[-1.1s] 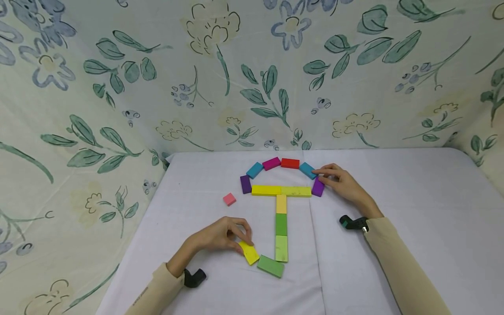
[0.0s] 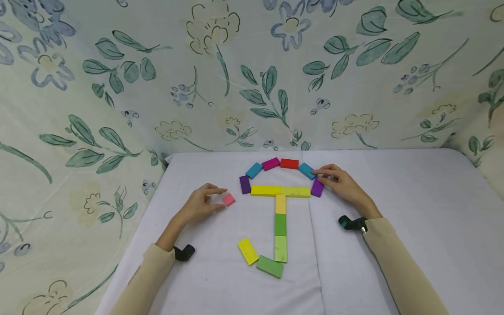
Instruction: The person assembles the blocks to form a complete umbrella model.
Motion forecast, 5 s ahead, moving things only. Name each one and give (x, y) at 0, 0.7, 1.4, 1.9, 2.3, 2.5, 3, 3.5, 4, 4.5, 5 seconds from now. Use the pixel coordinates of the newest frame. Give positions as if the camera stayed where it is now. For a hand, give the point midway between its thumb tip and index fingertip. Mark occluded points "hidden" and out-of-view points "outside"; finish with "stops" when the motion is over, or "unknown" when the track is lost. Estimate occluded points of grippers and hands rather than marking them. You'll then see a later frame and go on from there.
small pink block: (228, 199) (230, 200) (229, 203) (230, 204) (234, 218) (234, 224) (236, 227) (237, 228) (238, 230) stops
left hand: (229, 200) (232, 201) (233, 203) (233, 204) (238, 218) (239, 225) (240, 228) (241, 228) (242, 229) stops

